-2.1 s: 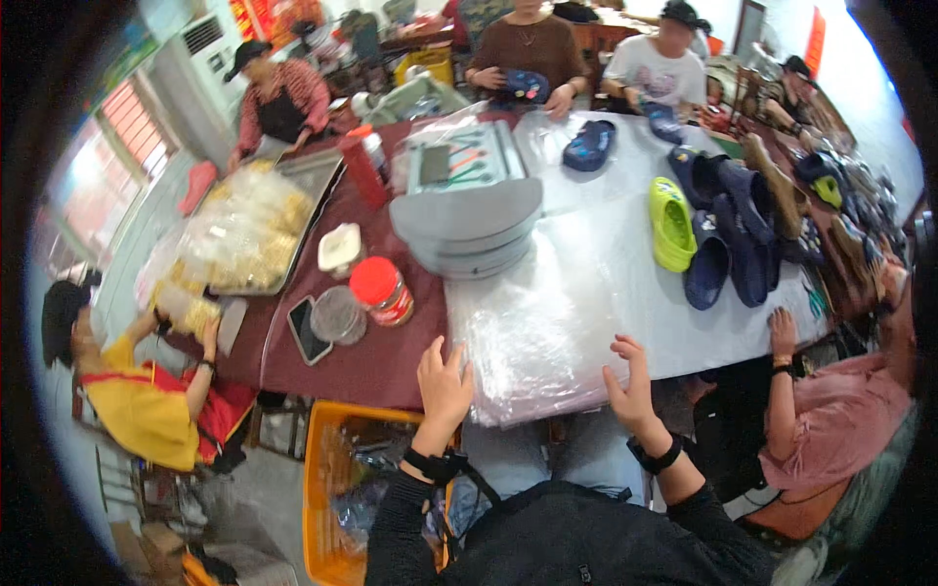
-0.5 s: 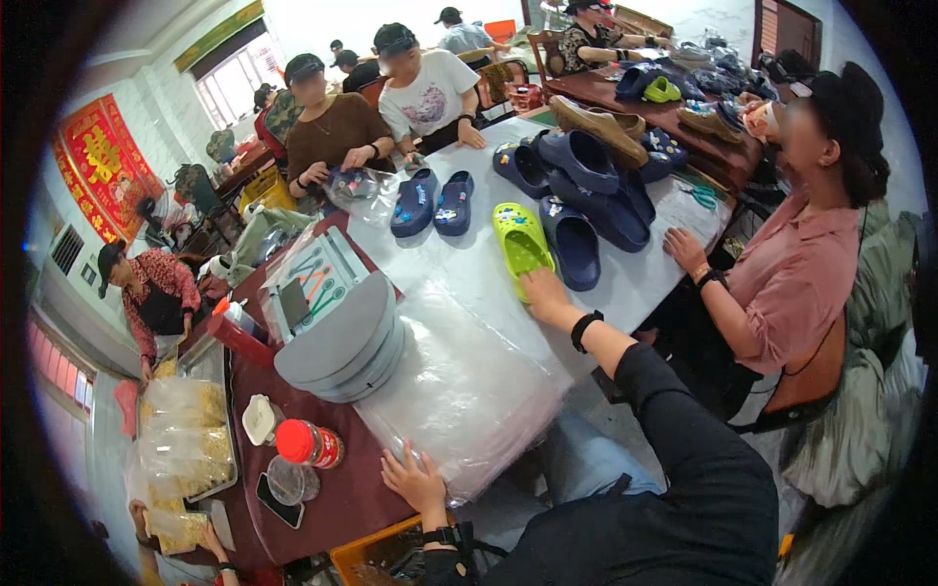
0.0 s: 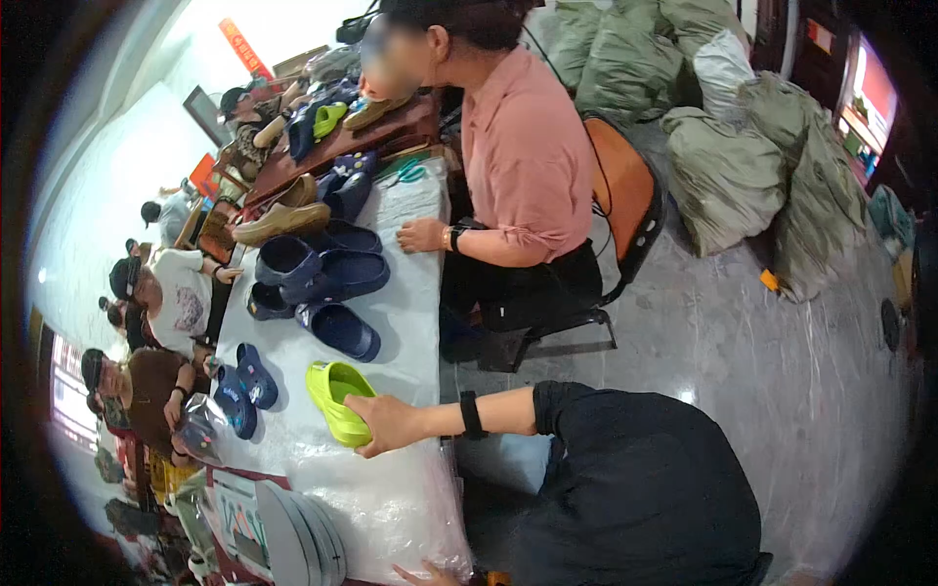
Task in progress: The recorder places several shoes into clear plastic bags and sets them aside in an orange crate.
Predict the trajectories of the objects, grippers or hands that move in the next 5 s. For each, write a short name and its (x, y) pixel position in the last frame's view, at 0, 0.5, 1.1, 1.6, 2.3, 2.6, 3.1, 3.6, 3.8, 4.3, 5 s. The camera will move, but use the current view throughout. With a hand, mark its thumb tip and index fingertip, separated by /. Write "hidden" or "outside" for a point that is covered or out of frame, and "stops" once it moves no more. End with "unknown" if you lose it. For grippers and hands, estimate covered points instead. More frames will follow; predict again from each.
lime green clog: (340, 401) (396, 464) (453, 489) (402, 529) (390, 501) (401, 493) (389, 475) (384, 489) (382, 483) (382, 501) (389, 506)
clear plastic bag: (388, 513) (388, 513) (388, 513) (388, 513) (367, 525) (372, 511) (350, 481) (323, 460) (332, 467) (342, 469) (335, 486)
left hand: (425, 561)/(392, 564) (448, 533)/(420, 528) (407, 540)/(383, 533) (378, 538)/(354, 531) (416, 516)/(386, 504) (429, 504)/(404, 490) (420, 514)/(383, 530) (408, 515)/(396, 511) (412, 519)/(408, 511) (416, 529)/(420, 527) (419, 525)/(413, 525)
right hand: (363, 449)/(350, 408) (437, 431)/(396, 413) (484, 371)/(449, 386) (508, 492)/(465, 467) (472, 506)/(443, 477) (486, 497)/(452, 469) (461, 495)/(440, 461) (456, 513)/(431, 485) (460, 514)/(435, 488) (461, 533)/(424, 509) (465, 536)/(432, 516)

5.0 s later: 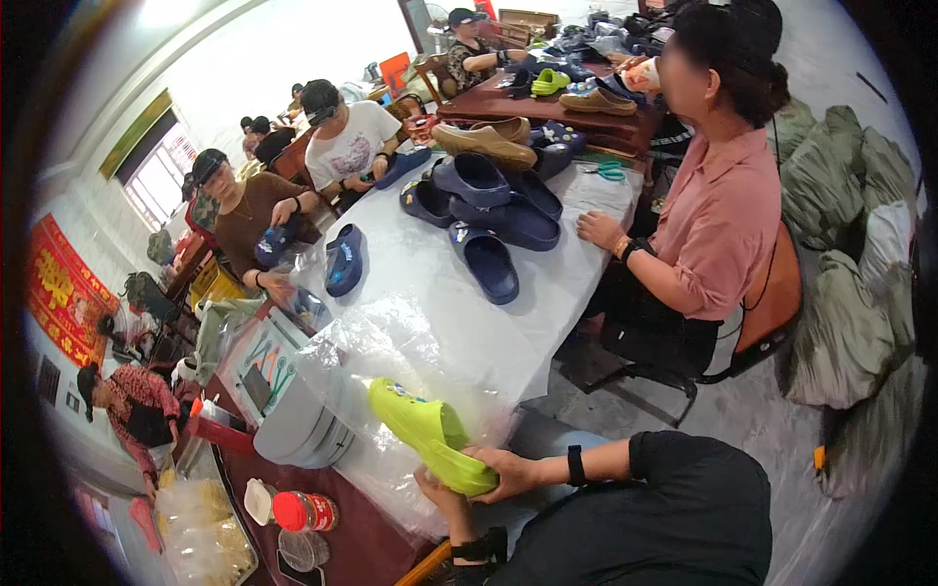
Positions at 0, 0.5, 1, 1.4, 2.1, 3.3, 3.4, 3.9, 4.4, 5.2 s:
lime green clog: (429, 434) (427, 461) (424, 362) (404, 254) stops
clear plastic bag: (384, 388) (358, 413) (361, 425) (384, 419) (379, 419) (359, 427) (353, 428) (333, 435) (339, 430) (382, 387)
navy clog with charms: (472, 179) (472, 179) (472, 179) (472, 179) (472, 181) (426, 342) (426, 343) (473, 321) (501, 437) (499, 388)
left hand: (439, 465)/(431, 462) (434, 467)/(433, 458) (424, 469)/(429, 462) (419, 476)/(427, 469) (420, 483)/(427, 476) (428, 477)/(434, 468) (429, 478)/(431, 470) (404, 489)/(368, 486) (387, 460)/(375, 457) (444, 431)/(422, 413)
right hand: (476, 498)/(464, 464) (504, 502)/(474, 475) (518, 360)/(479, 318) (436, 312)/(419, 281) (490, 219)/(489, 188) (486, 377)/(481, 366) (485, 378)/(481, 369) (535, 339)/(538, 312) (573, 377)/(556, 375) (576, 386)/(572, 371)

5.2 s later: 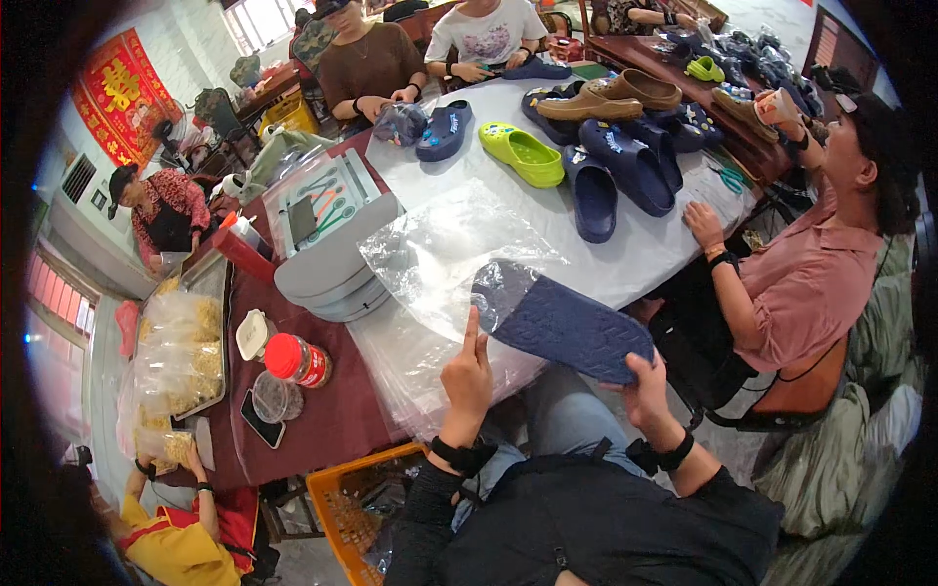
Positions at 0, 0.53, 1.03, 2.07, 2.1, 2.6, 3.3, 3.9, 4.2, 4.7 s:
clear plastic bag: (457, 264) (491, 275) (461, 273) (449, 288) (453, 285) (451, 306) (454, 296) (453, 310) (451, 309) (458, 299)
navy clog with charms: (563, 319) (536, 292) (503, 275) (481, 272) stops
navy clog with rabbit charm: (589, 193) (589, 193) (589, 193) (589, 193) (589, 193) (589, 193) (556, 233) (531, 239) stops
navy clog with lettering charm: (627, 166) (627, 166) (627, 166) (627, 166) (627, 166) (627, 166) (627, 166) (600, 217) (580, 227) (564, 216)
left hand: (485, 336)/(473, 308) (499, 355)/(496, 322) (486, 361)/(475, 332) (487, 372)/(480, 347) (483, 373)/(475, 348) (474, 380)/(462, 352) (466, 386)/(457, 361) stops
right hand: (629, 355)/(630, 339) (539, 365)/(558, 347) (519, 353)/(536, 330) (520, 336)/(538, 307) (520, 338)/(538, 307) (593, 268)/(603, 246) (566, 302)/(567, 285) (591, 237)/(596, 222) (567, 261)/(565, 246) (562, 222)/(568, 208)

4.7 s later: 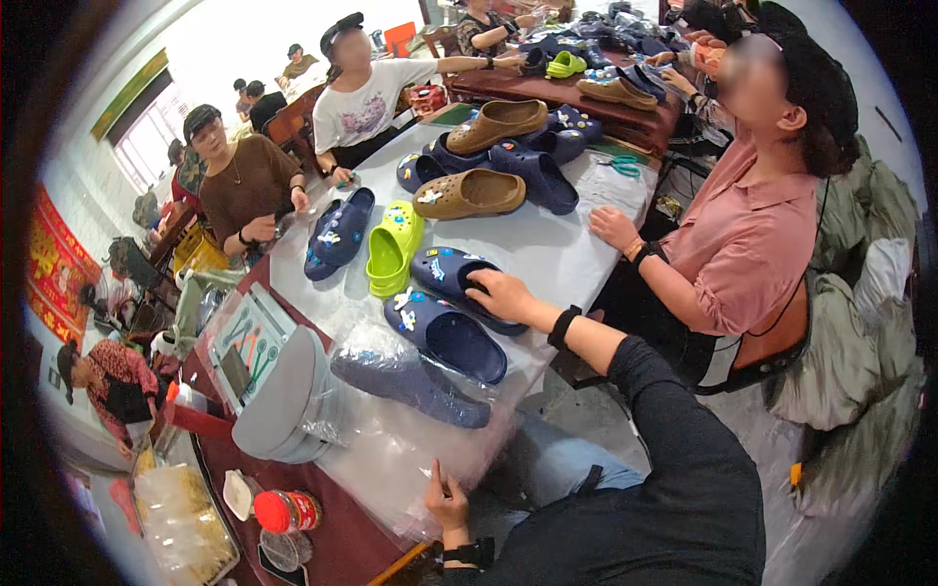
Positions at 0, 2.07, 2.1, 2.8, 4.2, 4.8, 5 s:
clear plastic bag: (403, 403) (403, 427) (401, 426) (408, 426) (422, 414) (398, 424) (398, 426)
navy clog with small charms: hidden (495, 189) (497, 190) (486, 210) (503, 509) (493, 476) (474, 482)
left hand: (449, 479)/(434, 462) (447, 488)/(436, 472) (448, 491)/(437, 476) (452, 482)/(441, 467) (431, 502)/(418, 486) (426, 480)/(403, 463) (418, 483)/(396, 465)
right hand: (470, 292)/(472, 275) (486, 212)/(507, 207) (486, 210)/(509, 211) (496, 219)/(493, 221) (561, 514)/(488, 474) (534, 484)/(482, 450) (498, 497)/(460, 457)

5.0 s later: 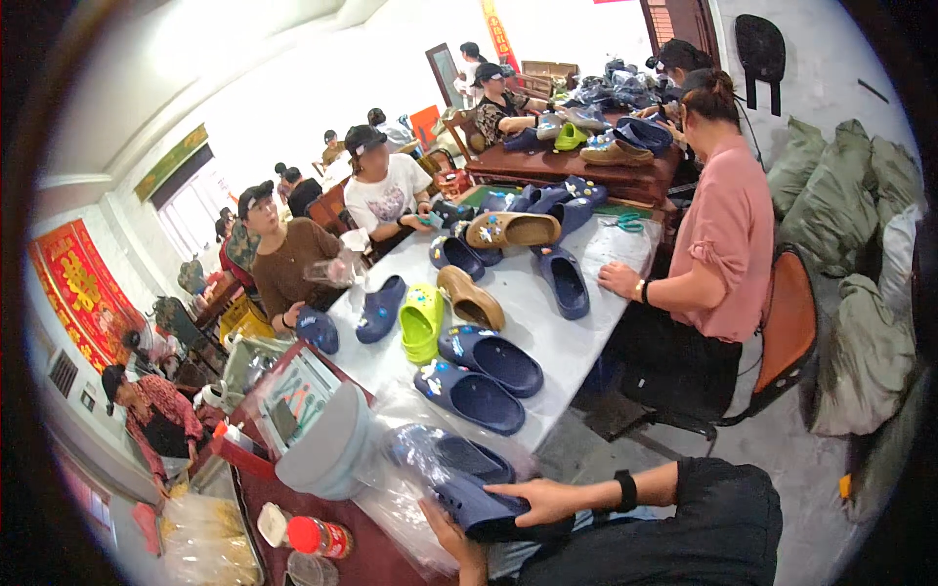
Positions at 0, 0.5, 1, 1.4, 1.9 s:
navy clog with small charms: (498, 508) (446, 485) (461, 514) (463, 514) (449, 494)
left hand: (448, 512)/(430, 497) (448, 532)/(424, 522) (450, 541)/(418, 524) (450, 535)/(423, 521) (439, 513)/(416, 508)
right hand: (520, 521)/(486, 486) (472, 532)/(456, 486) (493, 507)/(473, 492) (473, 485)/(470, 477) (478, 471)/(472, 464)

